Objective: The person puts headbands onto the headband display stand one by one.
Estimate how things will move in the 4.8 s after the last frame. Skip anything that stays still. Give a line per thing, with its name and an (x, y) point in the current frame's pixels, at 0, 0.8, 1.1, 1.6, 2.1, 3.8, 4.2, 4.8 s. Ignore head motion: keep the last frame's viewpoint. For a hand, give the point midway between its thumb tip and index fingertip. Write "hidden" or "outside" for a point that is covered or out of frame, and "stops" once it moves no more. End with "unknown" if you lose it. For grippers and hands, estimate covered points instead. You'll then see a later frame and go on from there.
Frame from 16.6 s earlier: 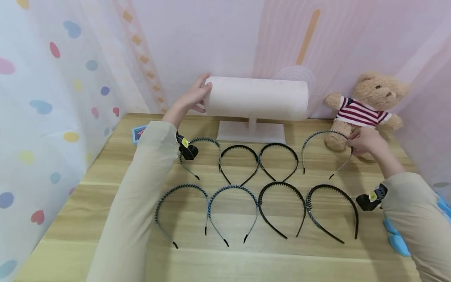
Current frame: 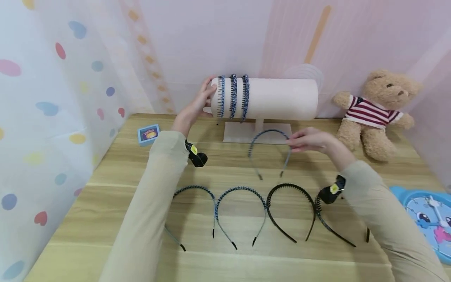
thin light blue toothed headband: (270, 149) (315, 98) (310, 97) (310, 99) (295, 97) (259, 98) stops
black headband with blue beads: (341, 213) (341, 213) (341, 213) (341, 213) (341, 213) (341, 213) (343, 202) (330, 136)
right hand: (277, 141) (301, 115) (297, 119) (302, 94) (279, 96) (318, 179) (333, 182) (326, 129)

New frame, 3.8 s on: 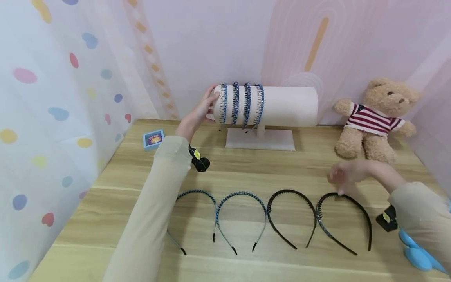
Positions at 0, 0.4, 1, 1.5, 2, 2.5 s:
black headband with blue beads: (344, 218) (345, 208) (330, 142) (314, 106) (304, 105) (280, 105)
right hand: (319, 184) (335, 188) (327, 134) (305, 100) (293, 95) (267, 93)

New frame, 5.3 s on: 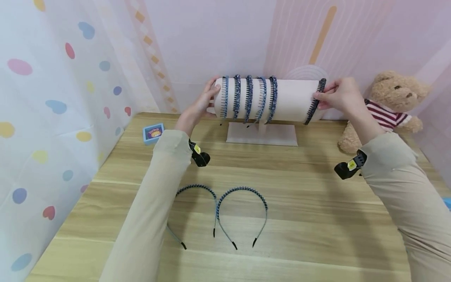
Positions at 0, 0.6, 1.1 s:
black toothed headband: (316, 100) (306, 99) (285, 99)
right hand: (305, 95) (292, 96) (270, 89)

